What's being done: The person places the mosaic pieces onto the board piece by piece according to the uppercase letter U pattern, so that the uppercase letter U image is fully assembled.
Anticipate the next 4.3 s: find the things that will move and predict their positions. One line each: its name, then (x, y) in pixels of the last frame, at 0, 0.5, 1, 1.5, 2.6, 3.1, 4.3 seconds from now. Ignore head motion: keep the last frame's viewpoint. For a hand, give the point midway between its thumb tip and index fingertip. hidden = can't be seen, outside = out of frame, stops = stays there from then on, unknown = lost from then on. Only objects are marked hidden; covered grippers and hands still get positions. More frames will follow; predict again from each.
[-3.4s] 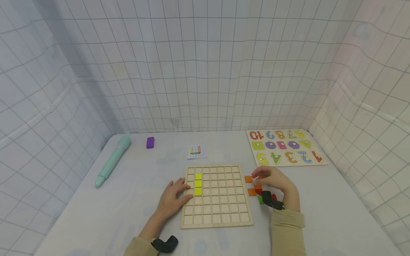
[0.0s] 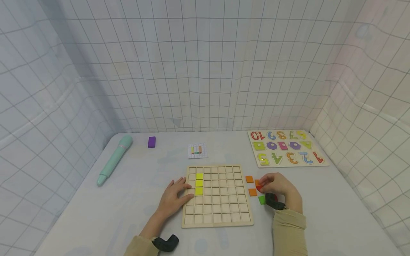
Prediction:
red quarter-circle mosaic piece: (259, 188) (259, 187) (259, 188) (258, 187) (258, 179) (240, 173) (199, 196)
right hand: (253, 188) (252, 187) (251, 189) (252, 188) (251, 180) (234, 175) (191, 198)

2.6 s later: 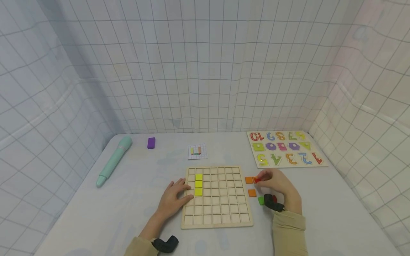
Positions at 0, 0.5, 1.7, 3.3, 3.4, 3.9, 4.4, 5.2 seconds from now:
red quarter-circle mosaic piece: (258, 180) (240, 173) (199, 197) (199, 197) stops
right hand: (251, 181) (233, 175) (191, 198) (190, 199) (191, 199) (198, 190) (215, 178) (243, 169)

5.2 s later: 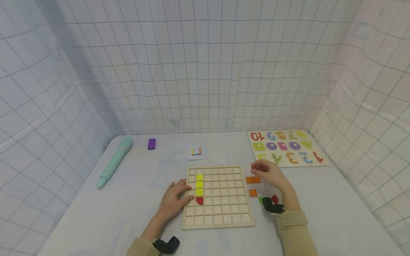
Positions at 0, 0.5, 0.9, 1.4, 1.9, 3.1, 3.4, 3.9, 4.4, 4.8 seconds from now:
right hand: (244, 169) (254, 169) (259, 170) (262, 172) (264, 174) (265, 177) stops

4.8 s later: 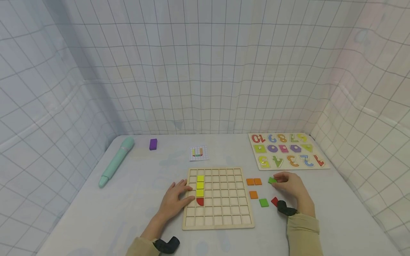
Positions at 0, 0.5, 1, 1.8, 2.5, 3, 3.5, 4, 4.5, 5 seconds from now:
green square mosaic piece: (272, 181) (270, 178) (261, 174) (236, 178) (215, 192) (209, 200) stops
right hand: (266, 181) (264, 178) (256, 174) (230, 177) (209, 191) (202, 200) stops

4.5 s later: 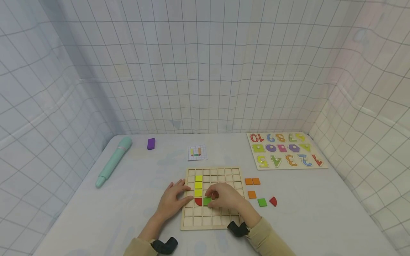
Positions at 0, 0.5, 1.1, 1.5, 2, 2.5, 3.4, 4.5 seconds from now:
right hand: (200, 201) (200, 201) (200, 201) (203, 198) (213, 193) (236, 183) (251, 190) (253, 197)

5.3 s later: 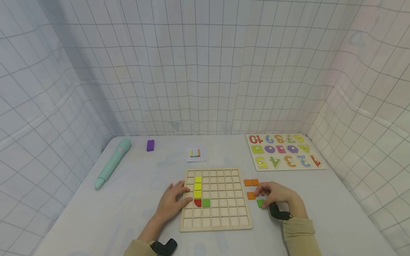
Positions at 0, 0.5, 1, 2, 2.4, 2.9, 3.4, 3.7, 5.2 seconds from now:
green square mosaic piece: (261, 203) (260, 202) (260, 200) (260, 196) (259, 194) (250, 189) (228, 191) (219, 196) (214, 202)
right hand: (252, 202) (252, 201) (252, 199) (251, 196) (250, 194) (241, 188) (220, 192) (211, 198) (206, 204)

